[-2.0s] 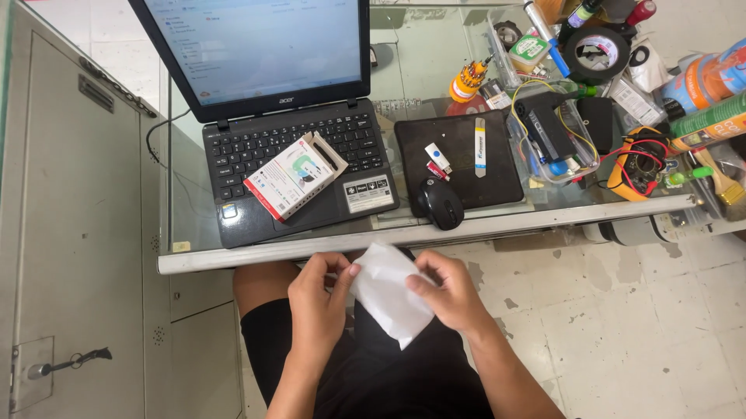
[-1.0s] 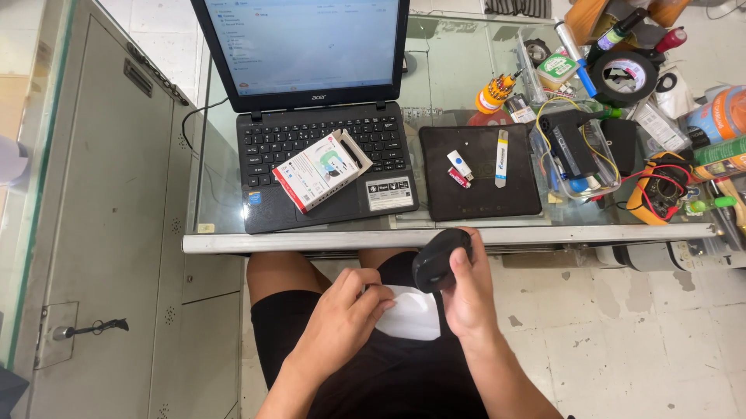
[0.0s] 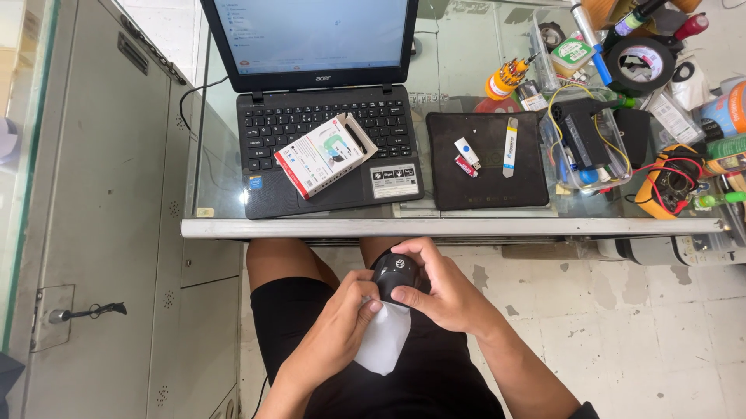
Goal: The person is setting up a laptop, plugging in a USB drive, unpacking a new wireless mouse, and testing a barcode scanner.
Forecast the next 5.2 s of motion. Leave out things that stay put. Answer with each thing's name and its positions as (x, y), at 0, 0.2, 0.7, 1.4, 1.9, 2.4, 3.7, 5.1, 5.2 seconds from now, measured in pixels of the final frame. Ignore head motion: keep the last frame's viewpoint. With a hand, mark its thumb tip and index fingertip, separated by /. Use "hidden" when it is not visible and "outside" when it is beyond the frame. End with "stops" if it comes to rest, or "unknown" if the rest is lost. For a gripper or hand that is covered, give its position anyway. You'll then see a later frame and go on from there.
black wireless mouse: (396, 275) (389, 279) (370, 277) hidden hidden hidden hidden hidden hidden
white protective pouch: (384, 338) (380, 350) (386, 347) (379, 318) (361, 281) (379, 284) (481, 185) stops
small white and red cardboard box: (325, 156) (325, 156) (325, 156) (325, 156) (325, 156) (325, 156) (357, 205) (374, 320) (370, 319)
left hand: (376, 302)/(374, 303) (374, 297)/(370, 302) (351, 290)/(354, 291) (365, 299)/(359, 291) (347, 288)/(313, 270) (374, 307)/(377, 284) (342, 242)/(356, 163) (365, 343)/(360, 294) (374, 338)/(357, 293)
right hand: (392, 292)/(394, 253) (381, 290)/(378, 260) (386, 292)/(378, 266) (385, 296)/(387, 293) (380, 289)/(383, 275) (385, 285)/(401, 273) (501, 220)/(504, 204) (399, 319)/(374, 300) (394, 322)/(380, 312)

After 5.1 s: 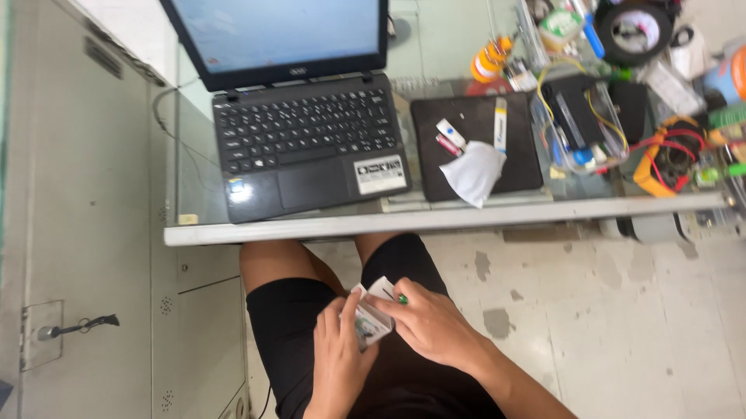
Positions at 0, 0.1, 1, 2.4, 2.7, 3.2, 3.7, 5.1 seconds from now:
white protective pouch: (473, 173) (473, 173) (473, 173) (473, 173) (473, 173) (470, 172) (413, 297) (381, 340)
small white and red cardboard box: (372, 317) (369, 316) (325, 338) (370, 314) (365, 318) (392, 325) (387, 321) (379, 335)
green battery: (402, 299) (401, 299) (389, 331) (421, 291) (419, 304) hidden hidden hidden
left hand: (365, 340)/(357, 292) (374, 335)/(354, 291) (367, 342)/(374, 284) (384, 333)/(364, 310) (383, 320)/(358, 308) (414, 345)/(367, 298) (408, 326)/(364, 297) (387, 337)/(362, 320)
right hand: (398, 314)/(371, 298) (392, 318)/(378, 309) (371, 298)/(350, 290) (400, 318)/(397, 312) (401, 322)/(390, 317) (457, 168)/(485, 156) (390, 311)/(425, 282) (382, 328)/(374, 322)

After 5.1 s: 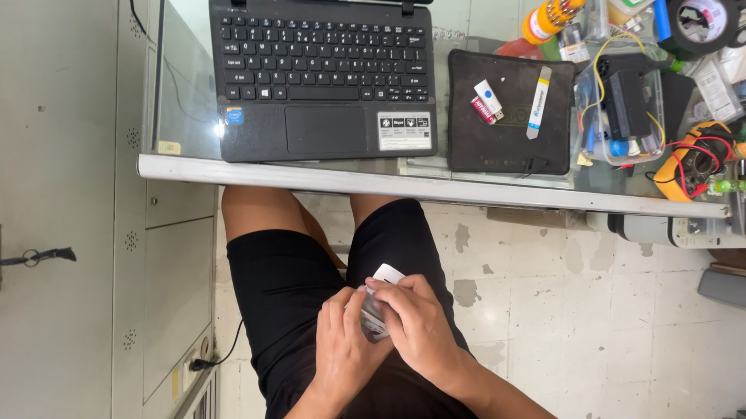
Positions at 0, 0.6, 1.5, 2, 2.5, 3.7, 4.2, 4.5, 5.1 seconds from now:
small white and red cardboard box: (377, 307) (368, 309) (370, 308) (383, 306) (380, 309) (382, 305) (377, 302) (365, 311) (347, 307)
green battery: hidden (372, 305) (364, 301) (379, 292) (383, 294) hidden hidden hidden hidden
small black plastic hang tab: (527, 165) (527, 165) (527, 165) (527, 165) (527, 165) (527, 165) (527, 165) (495, 191) (421, 253)
left hand: (382, 308)/(361, 290) (383, 317)/(353, 292) (390, 321)/(351, 285) (403, 322)/(370, 292) (402, 328)/(378, 317) (400, 326)/(385, 300) (394, 321)/(379, 296) (374, 331)/(348, 288) (338, 287)/(333, 293)
right hand: (381, 299)/(374, 293) (377, 310)/(385, 285) (380, 297)/(378, 289) (382, 286)/(383, 273) (387, 300)/(391, 292) (415, 302)/(407, 312) (397, 299)/(389, 268) (381, 300)/(373, 289) (538, 178)/(532, 166)

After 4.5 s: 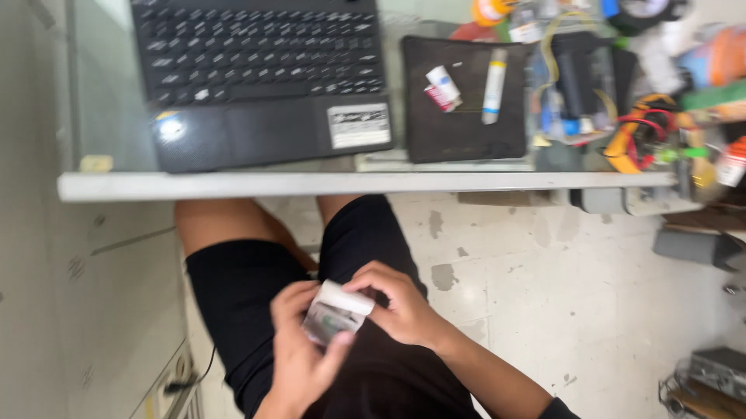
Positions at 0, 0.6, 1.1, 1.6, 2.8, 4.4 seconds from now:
small white and red cardboard box: (336, 314) (318, 312) (321, 314) (327, 313) (328, 317) (322, 311)
small black plastic hang tab: (458, 179) (386, 250) (321, 315) (311, 291) (319, 283) (310, 292)
left hand: (345, 334)/(315, 293) (307, 291)/(302, 299) (310, 294)/(308, 287) (302, 290)/(316, 277) (309, 303)/(314, 293) (312, 321)/(286, 296)
right hand: (352, 300)/(342, 291) (498, 161)/(491, 149) (341, 304)/(331, 306) (330, 285)/(324, 286) (344, 288)/(340, 284) (345, 306)/(335, 280)

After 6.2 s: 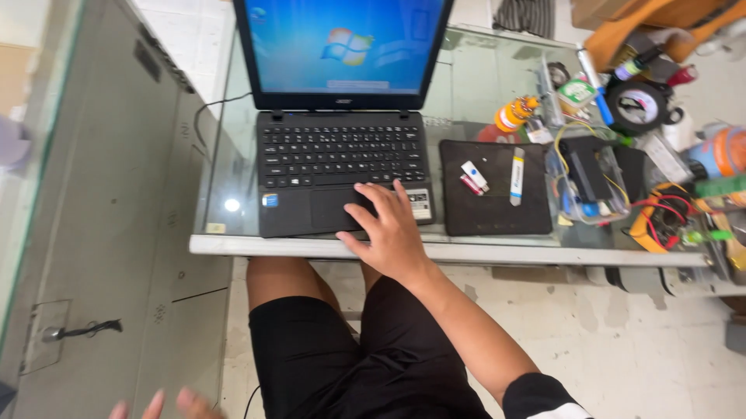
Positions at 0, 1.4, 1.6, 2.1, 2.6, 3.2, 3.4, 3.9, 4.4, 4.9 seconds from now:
left hand: (190, 364)/(170, 372) (202, 194)/(201, 194) (201, 194)/(201, 194) (203, 191)/(199, 196) (206, 192)/(199, 197) (205, 191)/(200, 197) (206, 191)/(199, 197) (206, 191)/(200, 197) (212, 193)/(200, 195) (211, 193)/(197, 189)
right hand: (339, 232)/(347, 208) (340, 233)/(352, 205) (341, 233)/(353, 209) (343, 234)/(350, 206) (342, 233)/(350, 207) (343, 234)/(352, 208) (344, 234)/(353, 208) (349, 232)/(361, 208) (363, 230)/(381, 203) (359, 227)/(370, 205)

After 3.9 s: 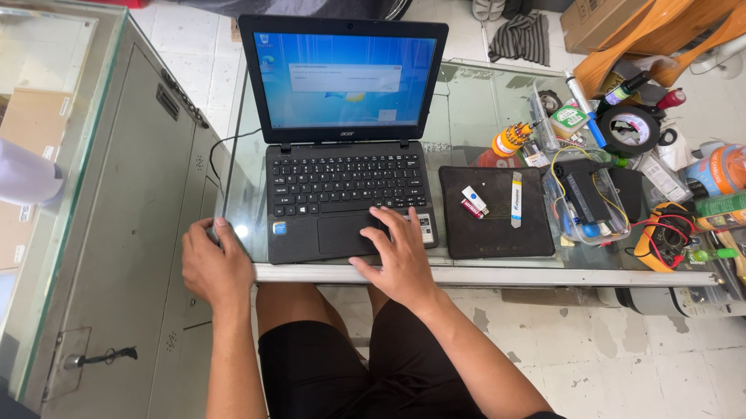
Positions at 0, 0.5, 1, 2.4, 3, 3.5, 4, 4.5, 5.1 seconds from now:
left hand: (218, 222)/(212, 227) (223, 224)/(212, 225) (222, 224)/(209, 220) (221, 220)/(208, 199) (226, 218)/(211, 194) (229, 218)/(213, 195) (235, 215)/(215, 193) (245, 220)/(224, 193) (243, 220)/(222, 196)
right hand: (353, 258)/(364, 234) (366, 255)/(383, 229) (362, 253)/(372, 232) (363, 256)/(365, 235) (363, 259)/(364, 235) (362, 260)/(370, 228) (359, 260)/(358, 238) (360, 258)/(363, 234) (361, 259)/(363, 226)

